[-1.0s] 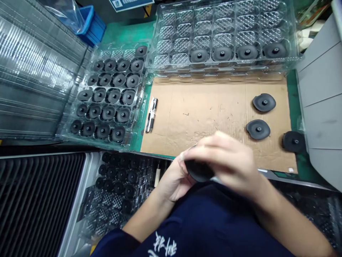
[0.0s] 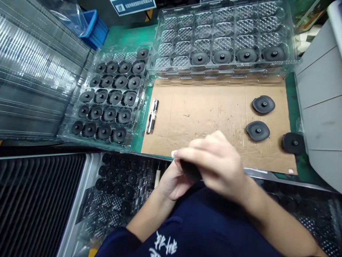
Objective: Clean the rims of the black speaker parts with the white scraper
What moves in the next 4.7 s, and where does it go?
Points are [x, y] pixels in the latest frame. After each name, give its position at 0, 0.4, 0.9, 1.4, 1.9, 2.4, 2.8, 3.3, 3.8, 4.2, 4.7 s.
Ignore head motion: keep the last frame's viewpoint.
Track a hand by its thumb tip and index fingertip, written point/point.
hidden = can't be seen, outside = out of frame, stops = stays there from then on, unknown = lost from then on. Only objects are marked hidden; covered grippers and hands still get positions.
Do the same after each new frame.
black round speaker part: [191, 170] [194, 154] [192, 150] [188, 157] [194, 166] [185, 162] [182, 159] [173, 164] [187, 184] [191, 187] [198, 199]
white wedge-shaped scraper: [175, 154] [194, 135] [204, 141] [190, 168] [190, 148] [205, 154] [206, 149] [208, 143] stops
left hand: [186, 156]/[197, 151] [182, 156]/[193, 142] [182, 154]/[189, 136] [187, 161]/[189, 141] [193, 164]/[198, 153] [174, 167]/[187, 146] [177, 166]/[178, 143] [154, 166]/[175, 146] [199, 200]/[167, 165] [204, 208]/[180, 160] [205, 224]/[190, 154]
right hand: [200, 154]/[186, 153] [206, 143]/[195, 141] [207, 148]/[199, 138] [197, 167]/[184, 163] [203, 156]/[187, 156] [209, 152]/[203, 150] [197, 167]/[186, 165] [212, 153]/[206, 145] [215, 180]/[211, 168] [202, 198]/[199, 176] [208, 207]/[200, 185]

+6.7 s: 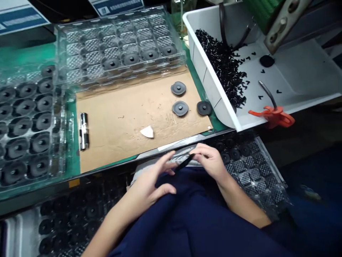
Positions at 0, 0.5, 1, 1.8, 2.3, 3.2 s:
black round speaker part: [184, 163] [264, 146] hidden hidden hidden hidden
white wedge-shaped scraper: [148, 132] [148, 132] [148, 132] [148, 132] [148, 132] [148, 148]
black round speaker part: [204, 108] [204, 108] [204, 108] [199, 107] [173, 123] [111, 161]
left hand: [174, 186]/[173, 154] [185, 173]/[190, 157] [189, 165]/[194, 152] [144, 179]/[153, 173] [119, 177]/[134, 169] [65, 173]/[90, 152]
right hand: [190, 156]/[188, 159] [267, 146]/[268, 145] unknown

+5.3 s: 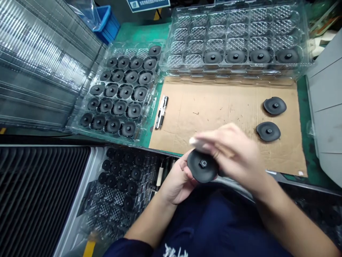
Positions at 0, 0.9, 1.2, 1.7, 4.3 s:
white wedge-shaped scraper: [197, 143] [223, 154] [221, 155] [197, 179] [181, 171]
black round speaker part: hidden [193, 152] [195, 157] [197, 163] [200, 184]
right hand: [209, 151]/[196, 145] [223, 154]/[219, 147] [224, 156]/[216, 144] [207, 178]/[196, 165] [210, 170]/[192, 168]

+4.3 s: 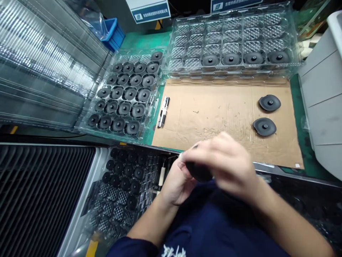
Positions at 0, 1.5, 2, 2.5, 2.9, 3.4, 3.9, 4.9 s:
white wedge-shaped scraper: [182, 156] [218, 145] [226, 145] [205, 153] [216, 144] [193, 154] [177, 163] [179, 164]
black round speaker part: [199, 168] [193, 161] [198, 161] [197, 169] [187, 164] [195, 167] [192, 180] [190, 155]
left hand: [198, 165]/[201, 151] [182, 163]/[195, 143] [185, 168]/[199, 144] [191, 176]/[200, 150] [180, 175]/[189, 144] [187, 173]/[199, 155] [181, 169]/[195, 156] [196, 163]/[191, 140]
right hand: [207, 154]/[191, 152] [220, 147]/[214, 140] [229, 157]/[221, 145] [211, 158]/[197, 150] [218, 146]/[212, 142] [205, 160]/[189, 157] [197, 162]/[181, 159] [196, 174]/[180, 164]

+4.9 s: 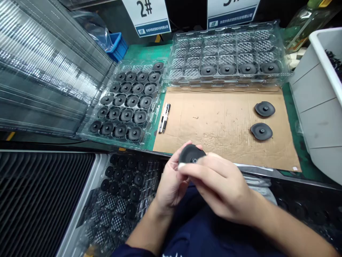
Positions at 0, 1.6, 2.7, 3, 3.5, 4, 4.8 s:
white wedge-shaped scraper: [183, 166] [196, 165] [174, 158] [204, 144] [209, 143] stops
black round speaker part: [192, 158] [195, 161] [192, 171] [192, 163] [194, 163] [200, 166] [206, 178]
left hand: [199, 165]/[192, 143] [197, 166]/[197, 149] [191, 165]/[196, 152] [183, 167]/[193, 149] [199, 176]/[179, 143] [207, 181]/[181, 148] [213, 196]/[208, 162]
right hand: [199, 175]/[184, 166] [199, 169]/[187, 162] [197, 154]/[182, 150] [207, 142]/[203, 139] [213, 145]/[209, 135] [222, 168]/[217, 159] [216, 183]/[210, 167]

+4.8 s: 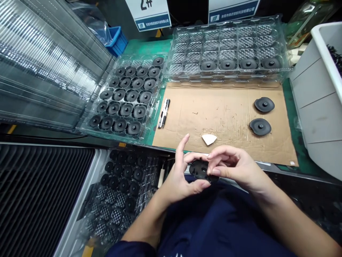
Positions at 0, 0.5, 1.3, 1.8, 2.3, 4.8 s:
black round speaker part: [203, 170] [203, 170] [203, 167] [205, 168] [221, 182] hidden
left hand: [210, 187]/[205, 155] [212, 188]/[187, 137] [211, 183]/[193, 154] [214, 184]/[192, 153] [225, 194]/[215, 156] [206, 172]/[212, 157]
right hand: [213, 175]/[207, 160] [213, 175]/[216, 171] [221, 176]/[219, 174] [226, 173]/[230, 173] [233, 186]/[224, 172] [290, 134]/[282, 90]

